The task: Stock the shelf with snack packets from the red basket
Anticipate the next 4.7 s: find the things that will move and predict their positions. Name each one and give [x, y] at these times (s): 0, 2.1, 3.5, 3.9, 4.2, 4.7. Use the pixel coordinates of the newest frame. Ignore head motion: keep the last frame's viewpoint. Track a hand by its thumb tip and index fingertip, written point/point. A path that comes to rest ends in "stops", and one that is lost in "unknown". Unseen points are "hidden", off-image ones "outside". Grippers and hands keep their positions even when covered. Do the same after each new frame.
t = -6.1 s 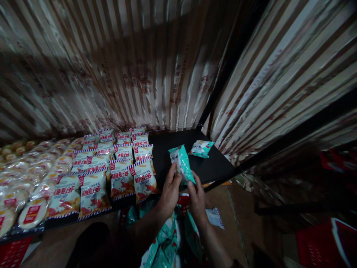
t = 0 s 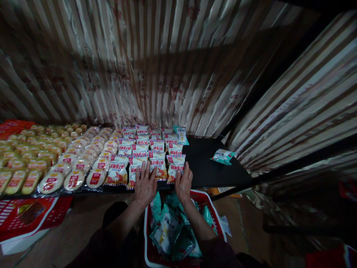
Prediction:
left hand: [157, 180]/[157, 167] [177, 179]/[178, 163] [166, 175]/[166, 162] [162, 184]/[165, 170] [161, 191]/[163, 176] [164, 197]/[168, 182]
right hand: [179, 171]/[185, 162] [182, 138]/[178, 137] [156, 144]/[156, 141] [168, 172]/[165, 163] [167, 185]/[166, 173] [176, 179]/[179, 169]

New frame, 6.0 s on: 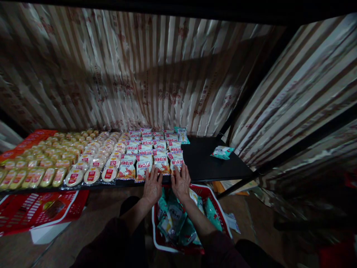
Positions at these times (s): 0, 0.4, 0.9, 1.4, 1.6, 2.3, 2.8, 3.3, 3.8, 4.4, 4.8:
left hand: [162, 184]/[162, 174] [164, 182]/[165, 170] [162, 181]/[163, 168] [160, 179]/[160, 169] [159, 180]/[160, 170] [161, 178]/[161, 168] [169, 156]/[169, 148] [168, 154]/[167, 149] [175, 149]/[173, 143] [167, 143]/[167, 141] [167, 142]/[166, 138]
right hand: [173, 175]/[174, 165] [174, 175]/[175, 166] [172, 175]/[169, 165] [164, 176]/[163, 164] [163, 176]/[162, 166] [169, 174]/[167, 164] [176, 159]/[182, 151] [176, 158]/[181, 151] [178, 148]/[180, 144] [182, 138]/[179, 139] [183, 139]/[182, 138]

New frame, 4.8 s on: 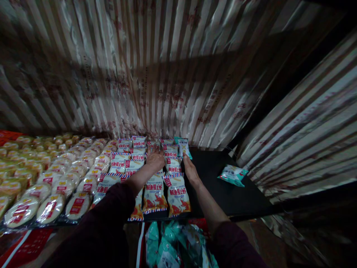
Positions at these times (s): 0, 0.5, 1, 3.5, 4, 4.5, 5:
teal and white snack packet: hidden hidden [184, 230] [184, 230] [189, 239] [190, 248] outside
left hand: [163, 158]/[163, 152] [184, 241]/[191, 224] outside unknown
right hand: [184, 156]/[182, 153] [202, 205]/[198, 192] outside/[170, 258] [206, 249]/[200, 237] [200, 256]/[195, 232] [200, 265]/[199, 250] [212, 256]/[205, 242]

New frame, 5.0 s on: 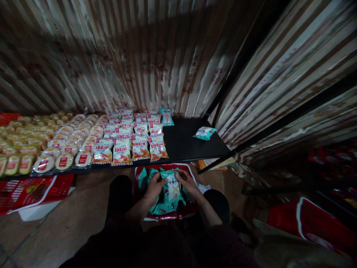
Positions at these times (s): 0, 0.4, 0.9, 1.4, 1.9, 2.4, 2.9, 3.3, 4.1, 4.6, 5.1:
teal and white snack packet: [172, 187] [172, 182] [166, 176] [178, 163] [175, 163] [177, 163] [187, 160] [191, 152] [189, 140] [182, 130] [177, 129]
left hand: [169, 179]/[167, 176] [174, 178]/[170, 173] [167, 167]/[165, 167] [178, 179]/[176, 168] [180, 173]/[177, 166] [179, 169]/[176, 161] [187, 165]/[182, 157] [188, 163]/[185, 151] [182, 152]/[182, 143] [179, 149]/[178, 137] [178, 145]/[175, 135]
right hand: [177, 175]/[176, 172] [177, 172]/[176, 170] [173, 179]/[169, 175] [181, 172]/[183, 164] [172, 187]/[179, 170] [181, 184]/[181, 170] [186, 174]/[192, 162] [199, 159]/[198, 154] [195, 145]/[196, 142] [186, 135]/[188, 133] [182, 133]/[183, 132]

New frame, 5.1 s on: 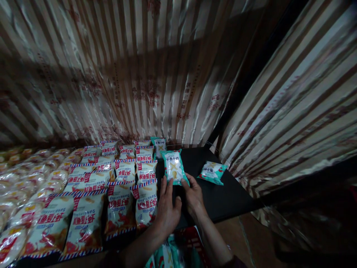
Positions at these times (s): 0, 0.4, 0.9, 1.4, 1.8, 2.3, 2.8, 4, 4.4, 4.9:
teal and white snack packet: [174, 167] [173, 163] [168, 157] [164, 156] [165, 157] [163, 155] [163, 155] [160, 167] stops
teal and white snack packet: [212, 173] [212, 173] [212, 173] [212, 173] [212, 173] [212, 173] [212, 173] [186, 220] [183, 231] [188, 260]
left hand: [177, 199]/[172, 179] [177, 186]/[170, 172] [174, 177]/[168, 166] [173, 174]/[166, 165] [171, 172]/[167, 164] [170, 169]/[170, 163] [170, 170]/[170, 164] [185, 242]/[178, 229] [187, 251]/[183, 241] outside/[185, 261]
right hand: [182, 178]/[183, 173] [179, 172]/[180, 167] [175, 165]/[175, 161] [172, 166]/[170, 163] [171, 164]/[172, 155] [170, 162]/[170, 153] [169, 165]/[169, 155] [185, 246]/[186, 214] [187, 265]/[189, 223] [197, 260]/[194, 231]

